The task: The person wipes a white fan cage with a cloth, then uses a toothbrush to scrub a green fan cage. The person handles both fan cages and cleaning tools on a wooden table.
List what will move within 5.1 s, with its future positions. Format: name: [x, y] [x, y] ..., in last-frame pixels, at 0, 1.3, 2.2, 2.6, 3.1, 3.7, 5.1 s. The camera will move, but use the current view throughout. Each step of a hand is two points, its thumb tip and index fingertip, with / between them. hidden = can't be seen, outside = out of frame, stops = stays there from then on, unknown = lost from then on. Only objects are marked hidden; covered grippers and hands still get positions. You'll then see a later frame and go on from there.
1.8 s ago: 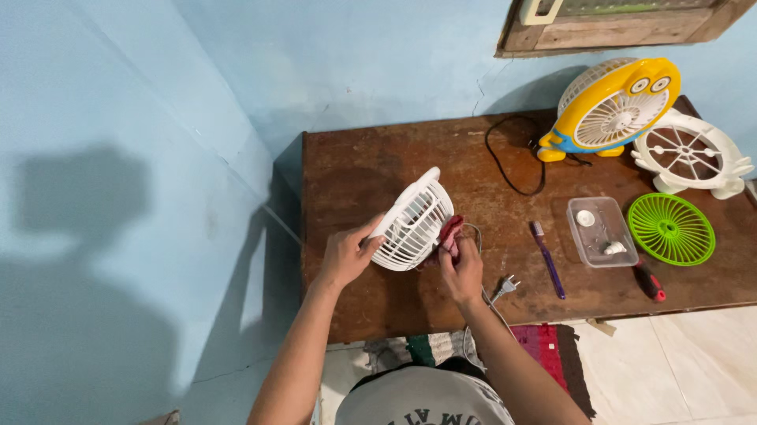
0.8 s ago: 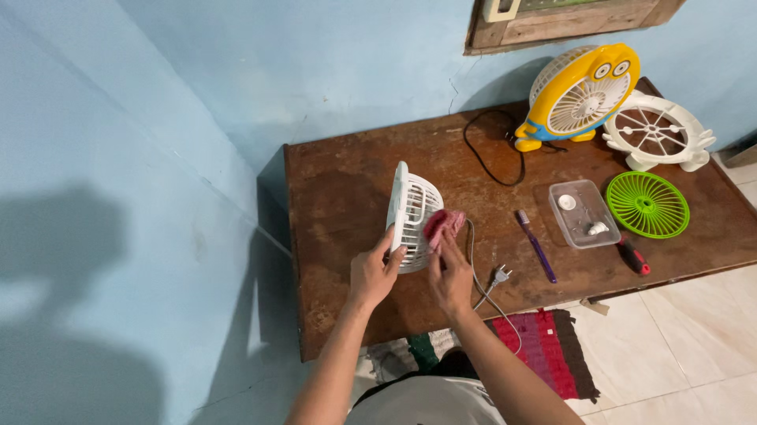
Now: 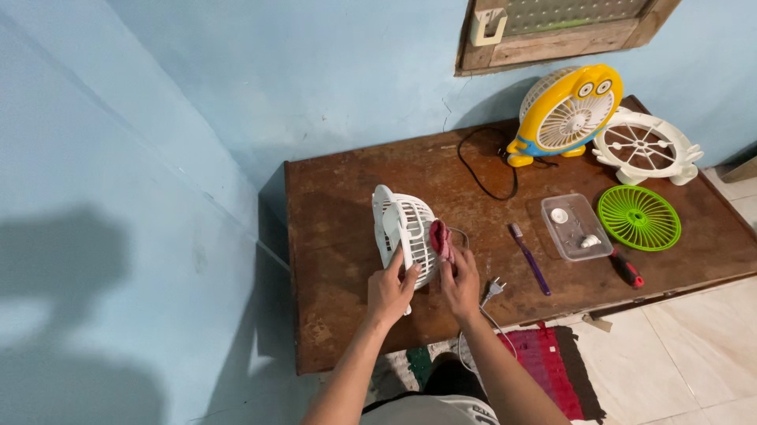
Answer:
white fan cage with blades and cord: [406, 238] [412, 238] [413, 236] [425, 237] [413, 238] [405, 256] [404, 259]
red and pink striped cloth: [440, 240] [439, 239] [440, 225] [461, 236] [443, 196] [452, 238] [443, 240]
left hand: [418, 266]/[404, 240] [427, 267]/[415, 250] [428, 265]/[417, 252] [425, 269]/[416, 251] [402, 267]/[404, 252] [368, 258]/[369, 237] [397, 240]/[387, 235]
right hand: [444, 259]/[446, 243] [448, 256]/[445, 243] [449, 242]/[436, 242] [467, 230]/[461, 239] [451, 207]/[440, 205] [453, 242]/[445, 238] [449, 256]/[445, 242]

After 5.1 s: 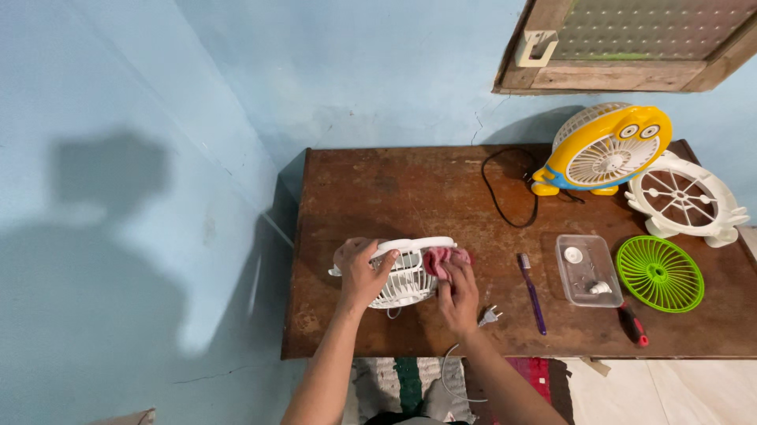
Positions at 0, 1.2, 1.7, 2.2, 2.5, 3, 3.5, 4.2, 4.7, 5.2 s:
white fan cage with blades and cord: [400, 273] [417, 290] [422, 270] [420, 276] [427, 279] [429, 278] [430, 281] [426, 283] [427, 285] [408, 263]
red and pink striped cloth: [444, 261] [464, 268] [465, 262] [460, 283] [459, 291] [441, 301] [423, 273] [437, 256] [428, 319] [449, 323]
left hand: [396, 253]/[388, 245] [408, 273]/[405, 262] [385, 250]/[400, 250] [366, 270]/[352, 254] [383, 274]/[376, 261] [380, 275]/[377, 260] [380, 273]/[377, 257] [377, 273]/[372, 259] [379, 274]/[375, 258] [359, 273]/[347, 253]
right hand: [446, 277]/[445, 263] [475, 269]/[459, 268] [490, 251]/[481, 268] [457, 289]/[464, 305] [435, 311]/[440, 312] [423, 321]/[437, 326] [421, 288]/[424, 265] [430, 274]/[441, 251] [437, 333]/[424, 318] [437, 316]/[442, 301]

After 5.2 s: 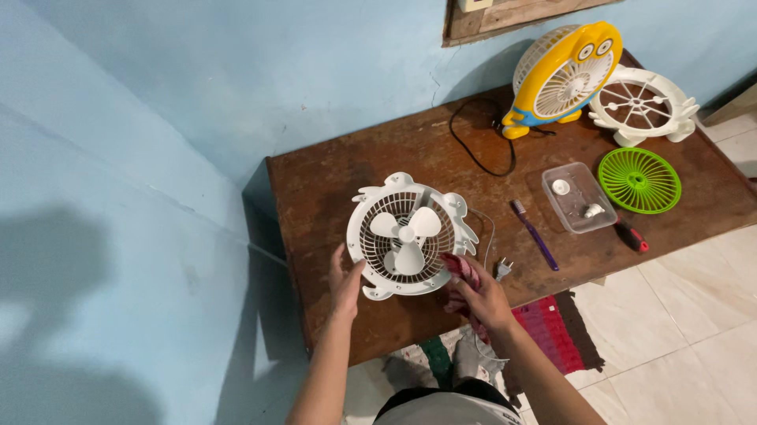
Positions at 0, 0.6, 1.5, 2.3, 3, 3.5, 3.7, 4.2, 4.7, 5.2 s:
red and pink striped cloth: [462, 281] [438, 296] [498, 205] [551, 194] stops
purple toothbrush: [536, 235] [536, 235] [531, 218] [570, 218] [694, 169] [708, 167] [743, 162] [751, 148] [750, 163] [738, 183]
round green fan cage: [639, 181] [639, 181] [639, 181] [639, 181] [660, 175] [664, 179] [693, 171] [727, 133] [721, 129] [704, 139]
left hand: [364, 261]/[345, 245] [348, 268]/[334, 255] [510, 221]/[504, 205] [551, 217]/[548, 210] [649, 178]/[646, 163] [659, 171]/[646, 157] [683, 170]/[665, 158] [728, 142]/[706, 130] [730, 146]/[702, 135] [718, 156]/[691, 144]
right hand: [456, 279]/[456, 263] [442, 295]/[442, 278] [555, 235]/[549, 225] [579, 229]/[581, 207] [696, 178]/[695, 176] [710, 177]/[704, 176] [742, 167]/[731, 164] outside outside outside

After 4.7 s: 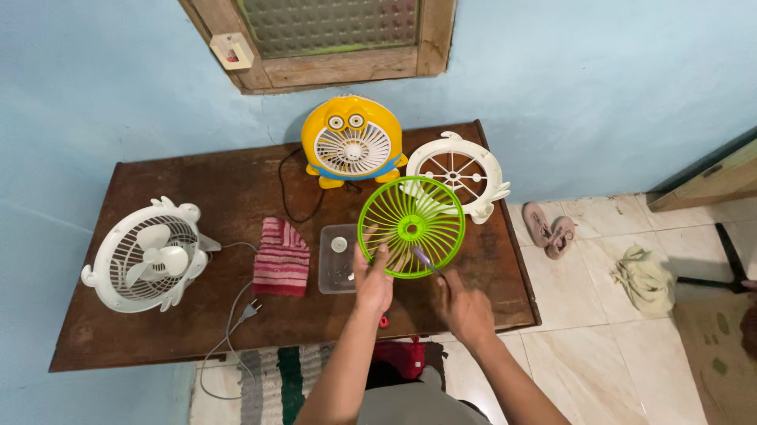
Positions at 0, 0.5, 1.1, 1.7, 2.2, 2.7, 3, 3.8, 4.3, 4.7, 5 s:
purple toothbrush: [432, 268] [411, 287] [415, 277] [367, 281] [309, 348] [271, 407] [253, 408] outside outside [301, 407] [290, 395]
round green fan cage: [412, 227] [390, 238] [391, 255] [327, 293] [211, 399] outside outside outside outside outside outside
left hand: [383, 247]/[374, 230] [364, 255]/[354, 237] [369, 269]/[359, 251] [321, 296]/[313, 277] [242, 375]/[230, 354] outside/[184, 414] outside outside outside outside outside
right hand: [440, 279]/[445, 276] [423, 295]/[430, 292] [424, 287]/[429, 284] [377, 294]/[384, 293] [321, 359]/[329, 354] [285, 405]/[287, 396] [271, 408]/[271, 400] outside outside/[301, 424] [309, 396]/[311, 386] [303, 384]/[307, 373]

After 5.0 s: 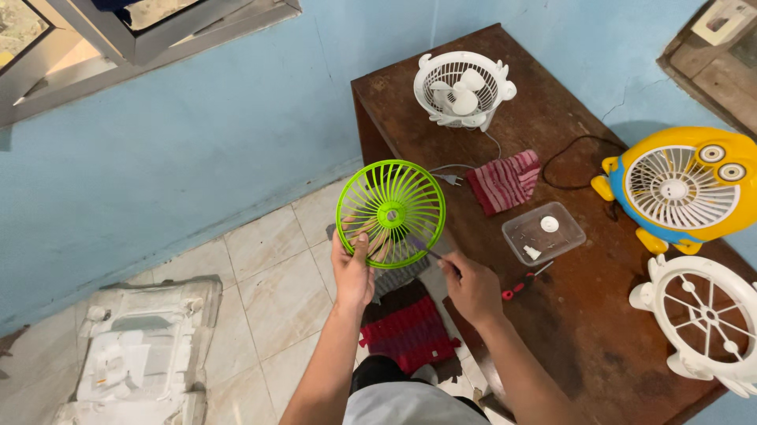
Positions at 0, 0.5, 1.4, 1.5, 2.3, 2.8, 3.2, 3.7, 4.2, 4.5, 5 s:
purple toothbrush: [432, 254] [439, 245] [462, 249] [469, 243] [517, 199] [517, 200] [508, 207] [502, 224] [498, 226] [488, 216] [481, 215]
round green fan cage: [390, 214] [389, 214] [446, 210] [458, 195] [499, 160] [508, 174] [510, 187] [490, 194] [481, 194] [484, 191] [478, 184]
left hand: [362, 237]/[355, 220] [361, 236]/[354, 219] [413, 224]/[412, 207] [421, 208]/[421, 191] [462, 161]/[466, 146] [473, 167]/[479, 152] [477, 174]/[488, 163] [463, 178]/[475, 170] [453, 176]/[466, 169] [452, 175]/[464, 168] [447, 167]/[458, 159]
right hand: [446, 260]/[452, 259] [443, 258]/[449, 257] [468, 258]/[474, 258] [471, 254]/[477, 255] [518, 211]/[520, 216] [516, 212]/[520, 216] [504, 221]/[512, 224] [498, 236]/[503, 237] [497, 240]/[503, 242] [485, 230]/[493, 231] [473, 223]/[481, 226]

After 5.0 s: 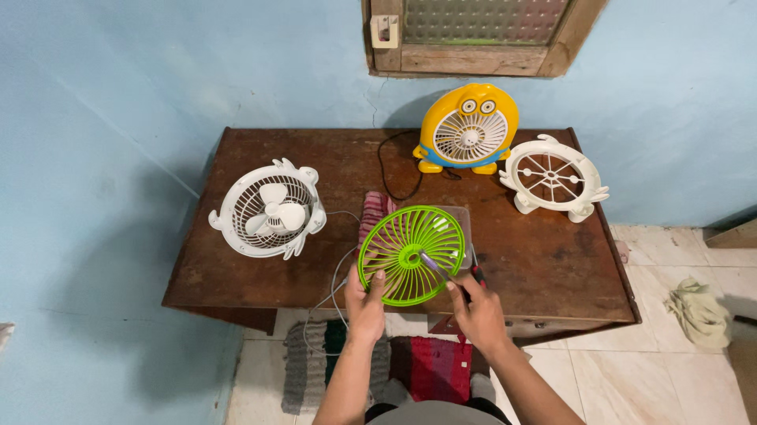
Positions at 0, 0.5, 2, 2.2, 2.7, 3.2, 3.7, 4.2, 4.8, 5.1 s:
purple toothbrush: [442, 273] [439, 281] [435, 287] [432, 289] [430, 288] [434, 289] [441, 284] [440, 285] [449, 310] [446, 348]
round green fan cage: [412, 255] [408, 253] [422, 258] [411, 257] [416, 264] [421, 266] [418, 272] [412, 268] [399, 272] [409, 291]
left hand: [380, 271]/[374, 254] [378, 272]/[371, 254] [388, 276]/[381, 259] [385, 278]/[378, 260] [392, 287]/[386, 271] [394, 289]/[391, 273] [389, 292]/[385, 275] [380, 288]/[374, 271] [368, 296]/[356, 275] [380, 320]/[368, 298]
right hand: [448, 284]/[452, 278] [447, 287]/[452, 282] [444, 298]/[450, 295] [442, 300]/[449, 299] [443, 301]/[448, 300] [446, 302]/[453, 300] [449, 297]/[454, 296] [447, 300]/[450, 300] [456, 322]/[460, 320] [456, 359]/[462, 355]

